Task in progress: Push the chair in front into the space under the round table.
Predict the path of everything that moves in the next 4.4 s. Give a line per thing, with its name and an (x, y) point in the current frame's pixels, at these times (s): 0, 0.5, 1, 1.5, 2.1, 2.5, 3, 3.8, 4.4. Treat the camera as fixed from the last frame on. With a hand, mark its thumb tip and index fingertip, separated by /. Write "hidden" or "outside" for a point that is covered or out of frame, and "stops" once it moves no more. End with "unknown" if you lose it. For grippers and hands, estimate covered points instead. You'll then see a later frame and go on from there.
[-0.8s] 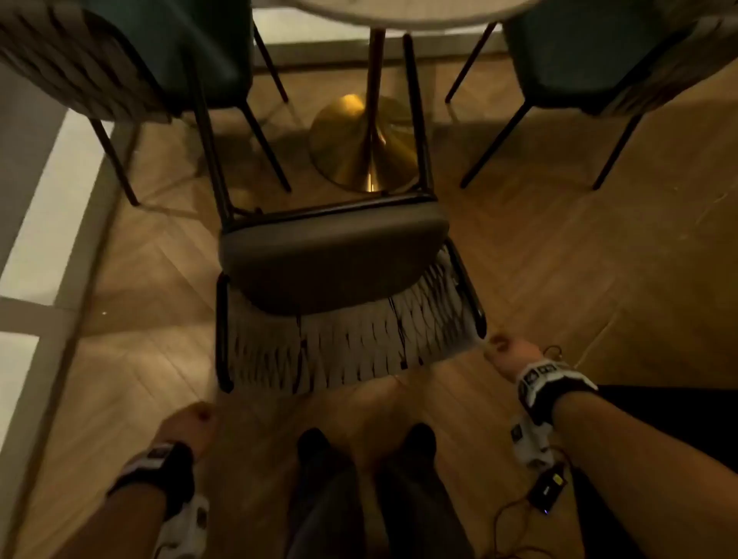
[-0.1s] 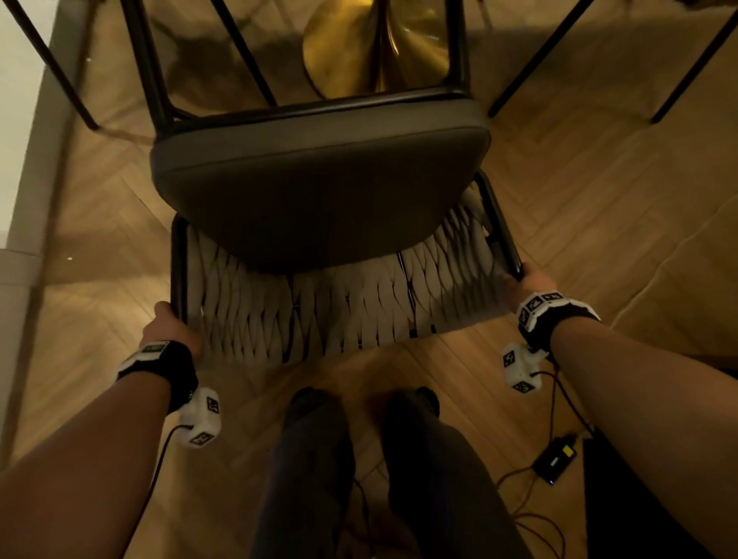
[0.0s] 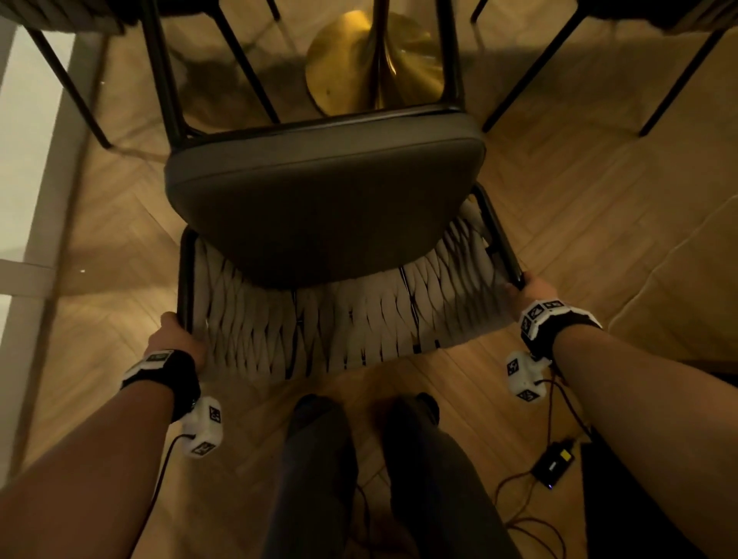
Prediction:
woven chair with gray seat: (334, 236) (336, 260) (349, 248) (344, 189) (346, 168) (366, 178) (384, 194) (396, 177) (448, 43)
left hand: (197, 341)/(178, 329) (130, 343)/(100, 338) (53, 228)/(39, 211) (85, 214)/(14, 191) (144, 272)/(92, 258) (144, 232)/(102, 206) (166, 232)/(108, 192) (302, 409)/(319, 360) (328, 241)/(334, 208)
right hand: (504, 283)/(511, 284) (582, 286)/(591, 300) (653, 214)/(654, 229) (660, 145)/(698, 160) (571, 306)/(601, 292) (589, 256)/(615, 246) (602, 246)/(638, 236) (489, 430)/(466, 347) (487, 263)/(489, 220)

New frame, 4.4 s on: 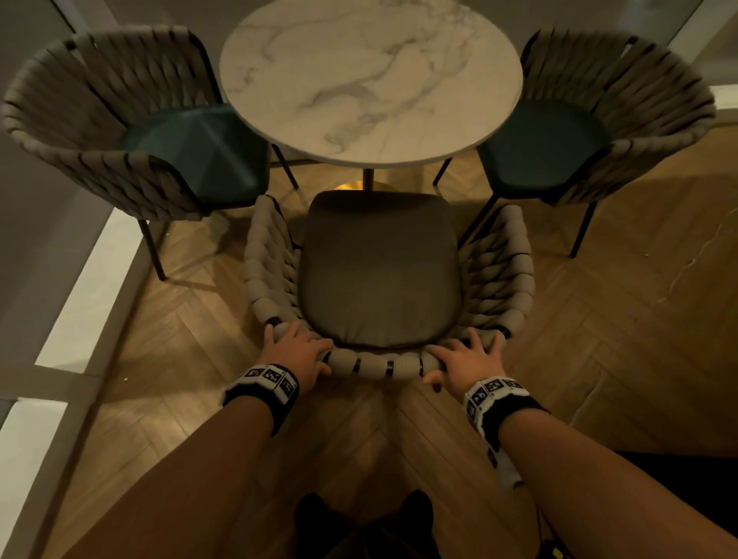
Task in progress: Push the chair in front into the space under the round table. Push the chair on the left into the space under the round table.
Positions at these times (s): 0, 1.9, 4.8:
woven chair with gray seat: (382, 282) (379, 261) (379, 261)

